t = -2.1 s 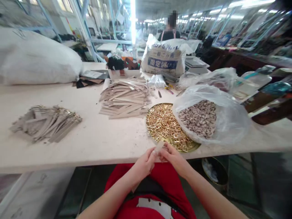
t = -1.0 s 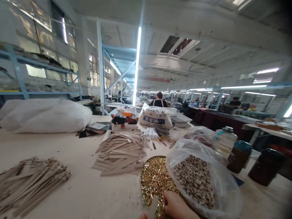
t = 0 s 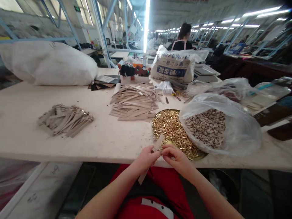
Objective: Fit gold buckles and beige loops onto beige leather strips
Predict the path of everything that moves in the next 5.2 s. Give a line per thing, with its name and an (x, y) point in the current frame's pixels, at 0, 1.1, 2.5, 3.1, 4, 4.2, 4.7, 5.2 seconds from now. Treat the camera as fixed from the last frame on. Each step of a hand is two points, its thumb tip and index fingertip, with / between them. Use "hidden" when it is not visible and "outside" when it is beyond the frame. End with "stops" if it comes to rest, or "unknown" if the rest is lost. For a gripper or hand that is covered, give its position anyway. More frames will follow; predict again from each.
beige leather strip: (151, 156) (159, 155) (160, 158) (162, 160) (161, 155) (158, 153) (162, 153) (161, 146)
gold buckle: (162, 152) (164, 152) (160, 159) (159, 160) hidden hidden hidden hidden
small beige loop: hidden hidden hidden hidden hidden hidden (193, 133) (164, 144)
left hand: (161, 153)/(160, 155) (159, 158)/(158, 162) (161, 159)/(159, 166) (160, 163)/(158, 170) (163, 157)/(161, 159) (163, 153)/(158, 159) (167, 152)/(163, 160) (161, 148)/(160, 156)
right hand: (164, 157)/(162, 156) (166, 151)/(164, 149) (162, 159)/(161, 159) (162, 161)/(162, 161) (172, 154)/(169, 153) (198, 135)/(197, 135) (193, 134)/(195, 135) (168, 145)/(167, 146)

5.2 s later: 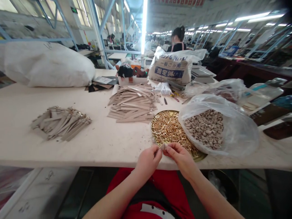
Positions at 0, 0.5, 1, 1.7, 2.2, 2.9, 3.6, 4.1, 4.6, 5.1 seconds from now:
beige leather strip: (161, 148) (157, 156) (157, 159) (157, 164) (158, 165) (158, 164) (150, 179) (155, 173) stops
gold buckle: hidden (163, 154) (162, 161) (170, 158) (170, 158) (171, 163) (170, 167) (170, 167) (170, 169) (169, 170)
small beige loop: hidden hidden hidden hidden (158, 164) (159, 164) (160, 171) stops
small beige loop: (164, 147) (165, 153) (164, 157) (163, 163) (163, 167) (163, 165) (163, 170) stops
left hand: (161, 151)/(160, 158) (161, 159)/(163, 155) (162, 163)/(161, 155) (161, 168)/(158, 166) (161, 165)/(159, 164) (161, 165)/(159, 164) (161, 172)/(160, 170) (160, 174)/(161, 178) (161, 175)/(158, 184) (159, 177)/(158, 184)
right hand: (168, 147)/(167, 148) (165, 153)/(162, 151) (165, 157)/(163, 158) (164, 158)/(168, 160) (164, 157)/(165, 157) (165, 162)/(165, 160) (164, 168)/(162, 169) (164, 168)/(163, 171) (164, 168)/(162, 169) (163, 168)/(161, 167)

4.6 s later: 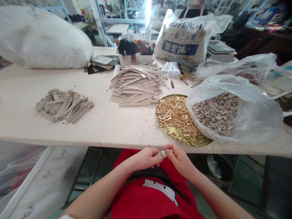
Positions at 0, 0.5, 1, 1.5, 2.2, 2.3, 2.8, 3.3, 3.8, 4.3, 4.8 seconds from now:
beige leather strip: (158, 155) (158, 155) (159, 156) (158, 149) (135, 122) stops
beige leather strip: hidden hidden hidden hidden (122, 108) (124, 107) (155, 145) (163, 150) (154, 140) (144, 128) (141, 130)
gold buckle: (173, 152) (172, 153) (171, 155) (160, 140) (149, 123) stops
small beige loop: (163, 154) (162, 154) (162, 157) (159, 149) (144, 123) stops
small beige loop: (165, 153) (165, 153) (163, 151) (161, 149) (146, 123) stops
small beige loop: hidden hidden hidden hidden hidden hidden hidden (205, 118) (168, 143) (168, 143) (170, 138)
left hand: (164, 157)/(160, 164) (162, 158)/(160, 164) (164, 158)/(160, 167) (159, 149)/(157, 156) (135, 103)/(136, 104) (135, 104)/(136, 105) (163, 136)/(165, 133) (165, 143)/(170, 135) (153, 132)/(153, 125) (146, 127)/(142, 124) (149, 130)/(149, 128)
right hand: (167, 151)/(165, 151) (166, 151)/(163, 150) (165, 154)/(161, 151) (164, 147)/(159, 142) (157, 139)/(154, 137) (157, 139)/(154, 137) (209, 112)/(208, 110) (203, 118)/(205, 118) (170, 143)/(171, 142) (168, 141)/(168, 142) (171, 139)/(171, 134)

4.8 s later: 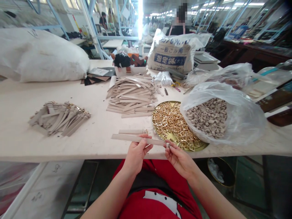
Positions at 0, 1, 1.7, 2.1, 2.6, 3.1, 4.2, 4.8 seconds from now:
beige leather strip: (139, 139) (143, 148) (154, 161) (151, 155) (153, 149) (151, 156) (159, 156) (160, 151)
gold buckle: hidden hidden hidden hidden (168, 139) (164, 148) (163, 153) (158, 149)
small beige loop: (167, 145) (165, 144) (162, 148) (157, 146) (156, 143) hidden hidden hidden
left hand: (146, 138)/(147, 137) (155, 144)/(156, 143) (162, 150)/(162, 143) (158, 144)/(159, 149) (162, 144)/(161, 146) (164, 147)/(162, 150) (163, 154)/(163, 162) (163, 151)/(160, 157)
right hand: (169, 147)/(168, 141) (165, 143)/(161, 138) (164, 147)/(163, 149) (173, 140)/(173, 140) (169, 142)/(171, 143) (163, 151)/(161, 143) (165, 151)/(160, 145) (160, 153)/(156, 144)

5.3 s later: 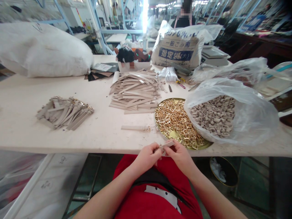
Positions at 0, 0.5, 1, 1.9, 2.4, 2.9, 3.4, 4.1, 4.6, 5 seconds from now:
beige leather strip: (164, 147) (169, 142) (168, 145) (167, 142) (162, 144) (164, 145) (162, 149) (160, 152) (161, 154) (161, 159)
gold buckle: (162, 150) hidden hidden hidden (167, 145) (170, 148) (166, 149) (174, 148) (173, 153) (172, 156)
small beige loop: hidden hidden hidden hidden hidden hidden hidden (163, 151) (164, 154) (163, 158)
small beige loop: hidden hidden hidden (172, 141) (168, 144) (170, 147) (167, 155) (166, 152) (166, 154) (166, 157)
left hand: (163, 150)/(161, 155) (169, 144)/(167, 142) (170, 144)/(166, 148) (165, 143)/(164, 146) (164, 146)/(166, 141) (165, 147)/(162, 144) (163, 148)/(161, 149) (165, 155)/(165, 152) (166, 156)/(165, 156) (164, 160)/(167, 160)
right hand: (164, 146)/(165, 148) (174, 143)/(172, 143) (216, 127)/(215, 128) (173, 141)/(172, 139) (170, 144)/(168, 143) (175, 143)/(170, 146) (166, 151)/(165, 150) (168, 149)/(170, 148) (167, 154)/(167, 154) (168, 157)/(166, 158)

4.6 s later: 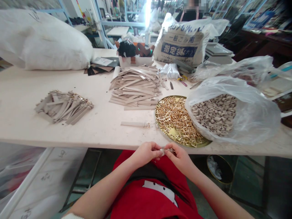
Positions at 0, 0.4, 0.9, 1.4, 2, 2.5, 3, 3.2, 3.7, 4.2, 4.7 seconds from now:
beige leather strip: (160, 151) (159, 156) (160, 158) (161, 158) (158, 154) (159, 158) (159, 156) (159, 158) (159, 158) (159, 157) (159, 156)
gold buckle: (172, 150) (171, 153) (172, 155) (172, 156) (170, 153) (170, 156) (170, 154) (170, 156) stops
small beige loop: (162, 151) (162, 154) (164, 158) (164, 158) (161, 154) (161, 158) (161, 156) (161, 157) (161, 158) (161, 157) (161, 156)
small beige loop: (165, 151) (164, 154) (166, 157) (166, 158) (164, 154) (164, 158) (164, 156) (164, 157) (164, 158) (164, 157) (164, 156)
left hand: (164, 152)/(163, 153) (162, 156)/(165, 157) (163, 157)/(164, 159) (161, 157)/(161, 164) (163, 158)/(158, 161) (158, 157)/(155, 165) (162, 160)/(157, 164) (162, 161)/(159, 166) (161, 162)/(158, 165) (162, 159)/(157, 164) (161, 158)/(158, 162)
right hand: (165, 151)/(165, 151) (166, 154)/(164, 155) (168, 157)/(166, 157) (166, 157)/(167, 159) (164, 153)/(165, 155) (165, 158)/(164, 159) (165, 156)/(164, 156) (165, 157)/(164, 157) stops

